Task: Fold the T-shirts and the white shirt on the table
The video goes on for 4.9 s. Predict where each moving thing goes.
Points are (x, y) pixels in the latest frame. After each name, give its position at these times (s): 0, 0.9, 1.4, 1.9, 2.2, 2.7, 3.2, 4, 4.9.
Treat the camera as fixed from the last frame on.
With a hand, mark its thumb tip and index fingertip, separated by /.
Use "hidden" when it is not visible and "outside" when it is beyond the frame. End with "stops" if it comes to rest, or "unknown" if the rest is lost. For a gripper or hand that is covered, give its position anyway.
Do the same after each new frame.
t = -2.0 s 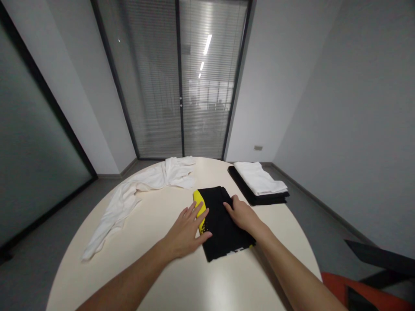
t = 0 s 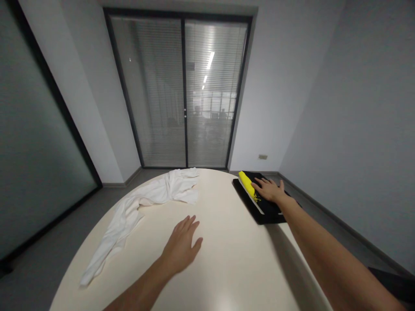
white T-shirt: (135, 205) (135, 205) (134, 205) (177, 227) (188, 235) (181, 237) (180, 234) (184, 263) (191, 266)
left hand: (199, 239)/(199, 224) (150, 212)/(147, 200) (144, 213)/(144, 203) (193, 233)/(203, 231) (197, 229)/(203, 224) (159, 205)/(158, 198) (155, 209)/(153, 197) (133, 199)/(125, 192) (178, 220)/(176, 210)
right hand: (252, 184)/(255, 179) (231, 214)/(231, 217) (231, 215)/(230, 218) (229, 218)/(229, 219) (215, 224)/(216, 224) (219, 231)/(212, 230) (233, 229)/(224, 216) (236, 263)/(233, 270) (235, 238)/(238, 246)

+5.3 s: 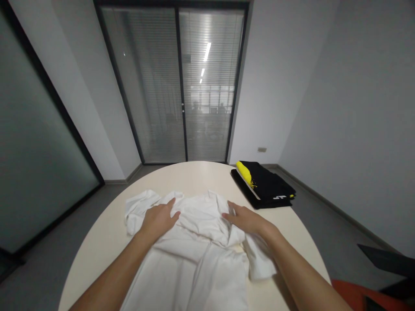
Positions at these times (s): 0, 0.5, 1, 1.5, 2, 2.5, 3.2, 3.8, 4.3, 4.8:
white T-shirt: (193, 246) (192, 246) (193, 243) (193, 242) (194, 239) (193, 227) (193, 215) (189, 225) (185, 240) (186, 236)
left hand: (177, 211)/(174, 200) (170, 202)/(167, 204) (177, 209)/(175, 194) (185, 213)/(180, 199) (185, 210)/(179, 198) (190, 195)/(182, 187) (192, 182)/(183, 175) (185, 186)/(184, 188) (187, 205)/(182, 197) (190, 201)/(181, 191)
right hand: (224, 215)/(225, 203) (231, 199)/(235, 203) (230, 201)/(227, 200) (215, 214)/(222, 215) (208, 205)/(217, 193) unknown

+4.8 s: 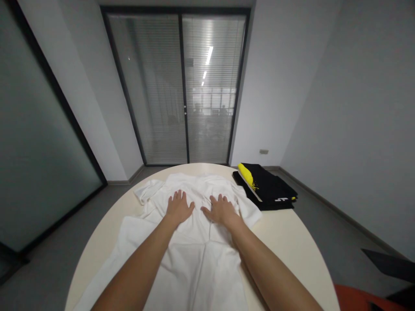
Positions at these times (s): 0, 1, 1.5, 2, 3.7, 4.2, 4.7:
white T-shirt: (189, 238) (187, 220) (185, 225) (181, 234) (179, 234) (180, 237) (182, 236)
left hand: (192, 203)/(184, 193) (191, 188)/(185, 181) (188, 190)/(187, 189) (191, 205)/(188, 197) (186, 198)/(185, 195) (195, 199)/(194, 194) (213, 219)/(211, 205)
right hand: (202, 208)/(212, 197) (200, 191)/(208, 181) unknown

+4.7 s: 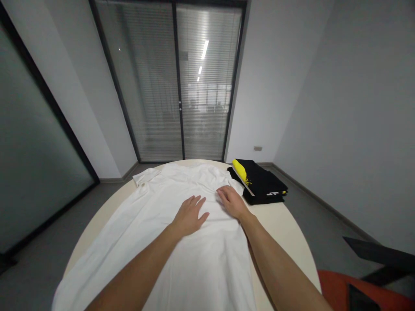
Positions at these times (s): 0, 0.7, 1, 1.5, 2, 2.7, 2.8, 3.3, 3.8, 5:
left hand: (207, 213)/(205, 199) (197, 205)/(197, 197) (195, 204)/(196, 197) (194, 204)/(196, 197) (192, 202)/(196, 197) (193, 203)/(196, 197) (196, 204)/(196, 197) (206, 212)/(203, 199) (213, 237)/(212, 215) (150, 198)/(142, 192)
right hand: (219, 192)/(217, 192) (227, 205)/(231, 208) (228, 221)/(223, 192) (233, 209)/(224, 197) (242, 231)/(227, 207) (235, 222)/(236, 215) (234, 221)/(238, 217) (224, 213)/(225, 210) (230, 208)/(229, 202) (201, 220)/(201, 201)

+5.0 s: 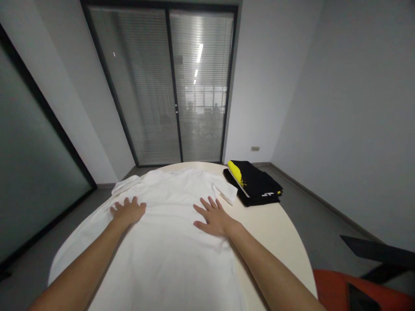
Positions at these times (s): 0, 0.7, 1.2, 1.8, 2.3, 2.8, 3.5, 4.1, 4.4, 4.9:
white T-shirt: (165, 235) (162, 234) (160, 233) (159, 233) (159, 234) (160, 229) stops
left hand: (145, 203)/(137, 198) (178, 199)/(173, 190) (183, 204)/(183, 193) (184, 205)/(184, 195) (184, 205)/(184, 195) (185, 205)/(186, 193) (191, 209)/(193, 197) (195, 213)/(199, 202) (195, 212)/(198, 201) (194, 209)/(193, 193)
right hand: (194, 224)/(195, 205) (194, 222)/(197, 203) (227, 196)/(225, 189) (212, 199)/(210, 197) (221, 194)/(227, 192) (222, 184)/(222, 173) (230, 179)/(226, 160) (207, 193)/(201, 174) (212, 203)/(211, 191) (205, 191)/(205, 187)

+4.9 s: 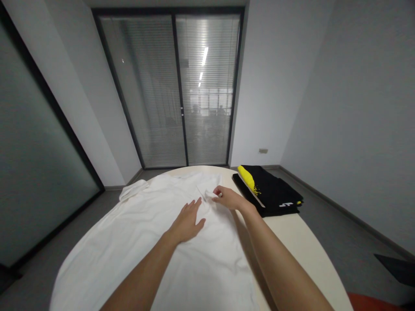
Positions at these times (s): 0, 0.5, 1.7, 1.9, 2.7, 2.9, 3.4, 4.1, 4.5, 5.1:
left hand: (203, 220)/(202, 201) (204, 220)/(204, 203) (204, 221)/(210, 211) (203, 221)/(211, 211) (203, 221)/(210, 209) (203, 220)/(210, 209) (203, 220)/(211, 209) (203, 220)/(211, 209) (203, 220)/(211, 208) (204, 219)/(213, 212)
right hand: (215, 200)/(215, 194) (214, 198)/(216, 196) (212, 199)/(209, 191) (209, 195)/(206, 190) (223, 183)/(225, 180) (221, 181)/(221, 178) (218, 183)/(217, 182) (211, 177)/(210, 176) (212, 177)/(212, 174) (220, 180)/(220, 175)

